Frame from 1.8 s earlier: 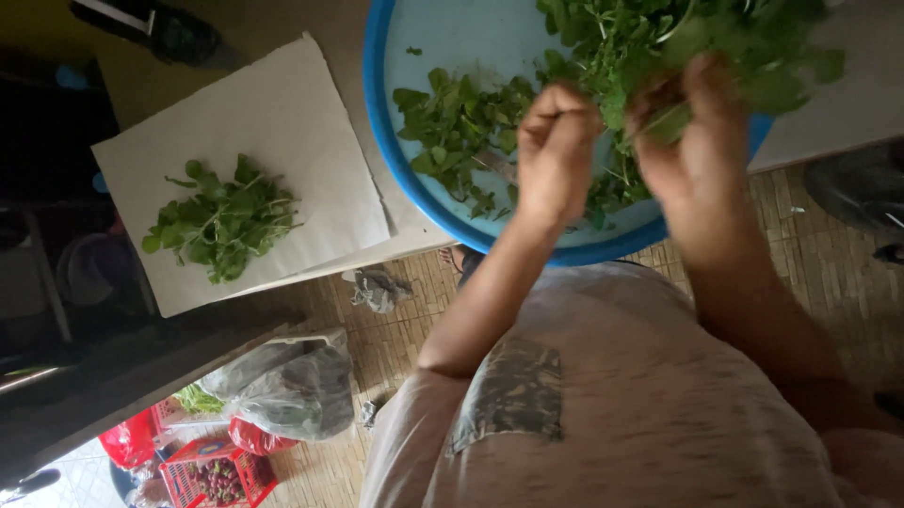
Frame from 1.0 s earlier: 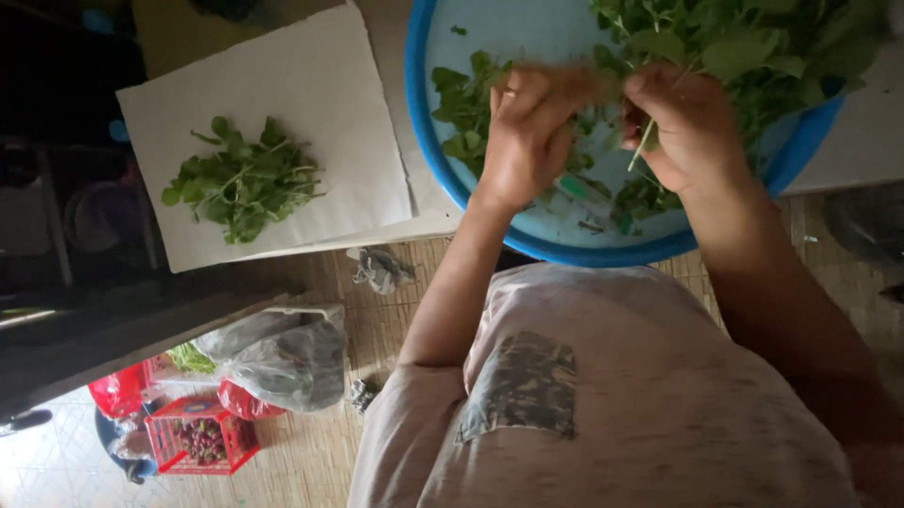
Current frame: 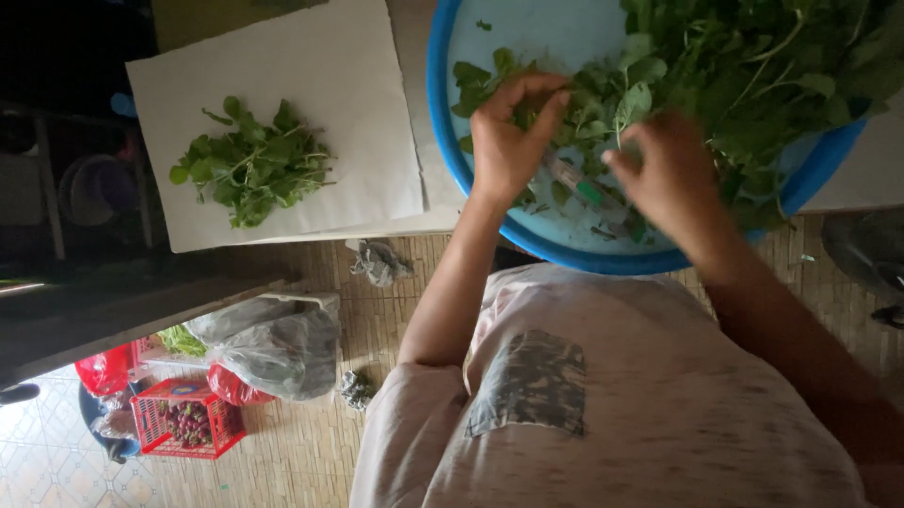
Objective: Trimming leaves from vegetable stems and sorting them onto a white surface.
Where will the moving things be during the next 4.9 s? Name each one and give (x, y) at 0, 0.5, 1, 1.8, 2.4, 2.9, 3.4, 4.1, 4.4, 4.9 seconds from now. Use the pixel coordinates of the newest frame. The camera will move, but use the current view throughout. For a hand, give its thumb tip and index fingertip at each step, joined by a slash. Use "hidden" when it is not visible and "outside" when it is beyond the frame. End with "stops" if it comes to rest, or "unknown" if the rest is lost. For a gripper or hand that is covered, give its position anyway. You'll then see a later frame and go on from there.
small knife with clear and green handle: (576, 181) (605, 155) (653, 207) (650, 214) (573, 181) (602, 205) stops
bunch of trimmed leafy stems: (629, 92) (622, 89) (622, 83) (623, 93) (619, 105) (634, 100) (639, 94) (772, 97) outside (865, 53)
large heap of untrimmed leafy greens: (756, 78) (756, 78) (756, 78) (756, 78) (756, 78) (756, 78) (756, 78) (756, 78) (793, 77) (768, 65)
left hand: (558, 96)/(562, 83) (564, 109)/(566, 95) (576, 117)/(577, 108) (574, 136)/(580, 133) (550, 144)/(556, 123) (566, 142)/(572, 124) (641, 170)/(646, 160) (665, 82)/(669, 87) (753, 35)/(688, 65) (738, 39)/outside
right hand: (601, 156)/(625, 149) (603, 171)/(598, 168) (643, 165)/(629, 106) (630, 152)/(613, 117) (584, 180)/(584, 175) (631, 152)/(637, 126) (648, 147)/(655, 145) (747, 133)/(744, 154) (882, 116)/(870, 144) (815, 63)/(811, 82)

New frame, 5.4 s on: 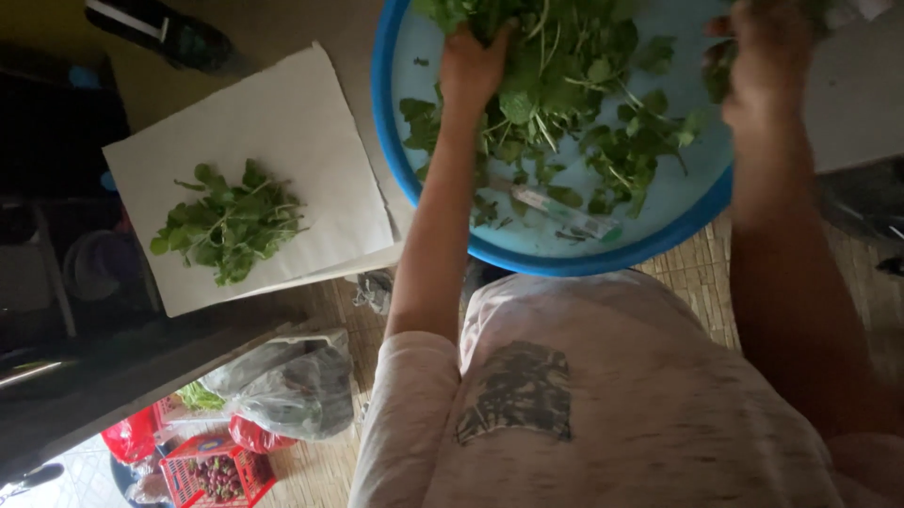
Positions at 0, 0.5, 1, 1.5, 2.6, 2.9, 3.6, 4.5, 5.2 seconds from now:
bunch of trimmed leafy stems: (770, 31) (862, 59) (843, 54) (829, 64) (775, 82) (745, 76) (730, 68) (709, 89) (756, 65)
large heap of untrimmed leafy greens: (544, 63) (537, 39) (543, 53) (543, 53) (543, 53) (543, 53) (543, 53) (573, 63) (598, 76)
left hand: (509, 36)/(471, 20) (575, 76)/(590, 63) (601, 79)/(602, 62) (606, 118)/(619, 105) (634, 108)/(640, 91) (639, 103)/(630, 97) (623, 115)/(621, 102) (554, 5)/(549, 1) (548, 21)/(538, 7)
right hand: (736, 5)/outside (851, 27)/(838, 40) (819, 31)/(778, 48) (800, 40)/(750, 46) (685, 118)/(680, 128) (657, 120)/(660, 130) (652, 99)/(663, 115) (707, 77)/(673, 105) (757, 46)/(706, 61)

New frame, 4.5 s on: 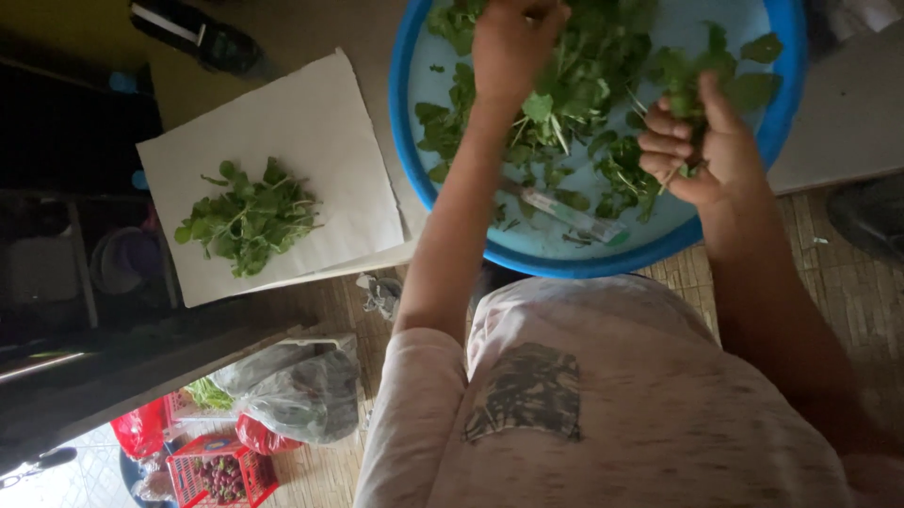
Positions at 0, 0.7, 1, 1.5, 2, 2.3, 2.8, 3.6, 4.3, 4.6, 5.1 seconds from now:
bunch of trimmed leafy stems: (706, 92) (754, 70) (752, 68) (758, 65) (761, 69) (732, 89) (730, 58) (793, 53) (727, 56) (741, 53) (769, 36)
left hand: (560, 13)/(554, 9) (553, 28)/(544, 14) (616, 71)/(599, 78) (610, 37)/(630, 15) (612, 42)/(633, 25) (613, 39)/(626, 29) (649, 65)/(645, 56) (599, 58)/(604, 59) (582, 52)/(578, 63) (566, 51)/(561, 60) (575, 87)/(581, 75)
right hand: (705, 80)/(672, 107) (755, 52)/(706, 66) (716, 76)/(699, 50) (727, 65)/(697, 51) (709, 93)/(685, 104) (642, 152)/(634, 175) (718, 73)/(660, 84) (777, 48)/(750, 68) (686, 70)/(661, 76) (695, 67)/(672, 71) (696, 56)/(669, 78)

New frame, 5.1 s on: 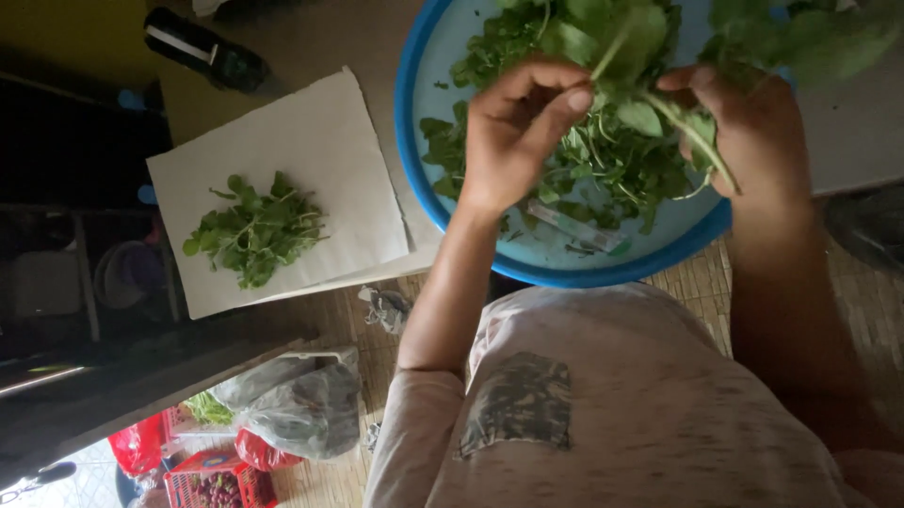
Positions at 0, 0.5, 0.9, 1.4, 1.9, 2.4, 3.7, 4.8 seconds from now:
bunch of trimmed leafy stems: (763, 49) (655, 90) (631, 97) (726, 74) (772, 68) (811, 65) (698, 74) (755, 60)
left hand: (578, 97)/(584, 86) (601, 126)/(606, 115) (605, 208)/(606, 199) (446, 171)/(448, 173) (543, 100)/(540, 89) (583, 78)/(598, 75) (495, 100)/(493, 106) (586, 101)/(599, 83)
right hand: (693, 69)/(667, 89) (634, 96)/(627, 133) (660, 95)/(626, 107) (705, 62)/(689, 71) (672, 98)/(677, 92) (752, 75)/(724, 75) (677, 90)/(655, 102) (667, 86)/(664, 91)

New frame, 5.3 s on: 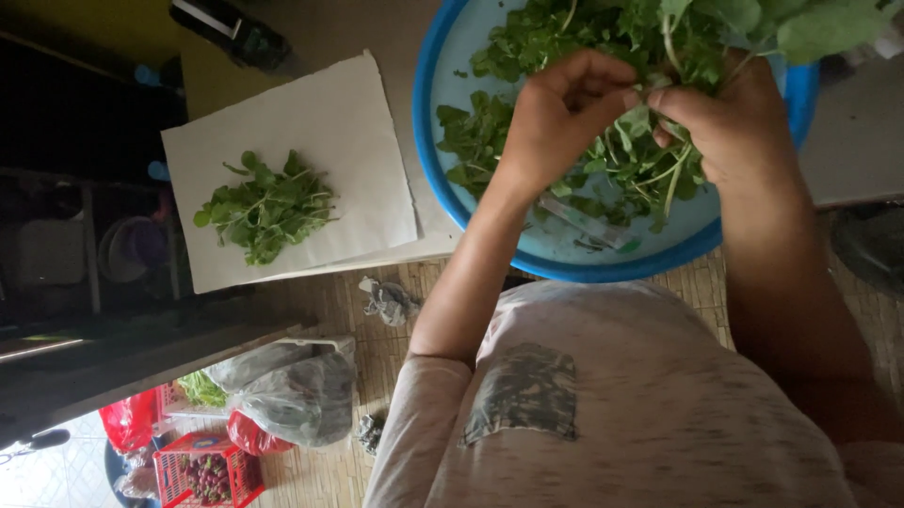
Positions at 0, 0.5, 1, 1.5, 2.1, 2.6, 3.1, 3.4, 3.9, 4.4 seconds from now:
bunch of trimmed leafy stems: (734, 42) (731, 40) (690, 62) (714, 78) (747, 59) (790, 42) (793, 24) (795, 14) (799, 22) (855, 25)
thin curved stem with few leaves: (636, 102) (638, 95) (624, 87) (655, 91) (672, 105) (700, 95) (718, 97) (709, 89) (717, 111) (664, 106)
left hand: (628, 101)/(633, 81) (614, 100)/(620, 97) (577, 90)/(586, 97) (576, 103)/(591, 95) (626, 122)/(637, 103) (661, 100)/(656, 90) (695, 95)/(685, 91) (620, 49)/(642, 13) (656, 143)/(657, 139) (634, 105)/(647, 104)
right hand: (650, 89)/(658, 90) (653, 89)/(662, 86) (654, 117)/(663, 126) (702, 97)/(689, 113) (673, 97)/(676, 101) (711, 100)/(703, 91) (709, 81)/(722, 67) (748, 49)/(753, 57) (795, 27)/(774, 37) (832, 1)/outside

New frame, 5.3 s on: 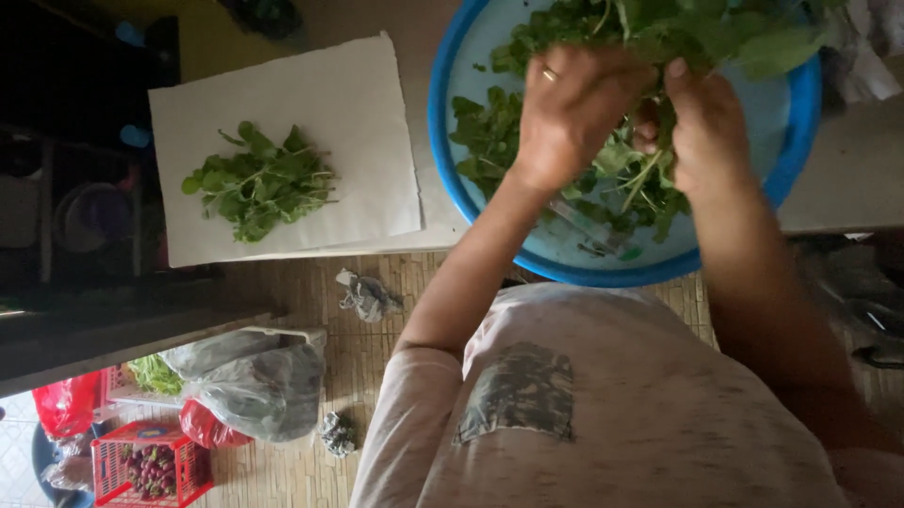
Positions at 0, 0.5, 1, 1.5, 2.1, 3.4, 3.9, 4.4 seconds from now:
bunch of trimmed leafy stems: (692, 49) (558, 51) (280, 107) (233, 168) (250, 162) stops
single leafy sprig: hidden hidden hidden hidden hidden (644, 106) (689, 84) (753, 74)
left hand: (628, 77)/(644, 67) (504, 141)/(527, 138) (295, 235)/(288, 232) (270, 223)/(263, 217) (264, 225)/(255, 216) (520, 113)/(501, 95) (678, 105)/(675, 90) (682, 84)/(691, 73)
right hand: (673, 64)/(648, 89) (532, 90)/(523, 65) (299, 121)/(295, 116) (258, 158)/(244, 147) (284, 105)/(265, 94) (641, 110)/(649, 119) (672, 130)/(692, 116) (741, 85)/(741, 95)

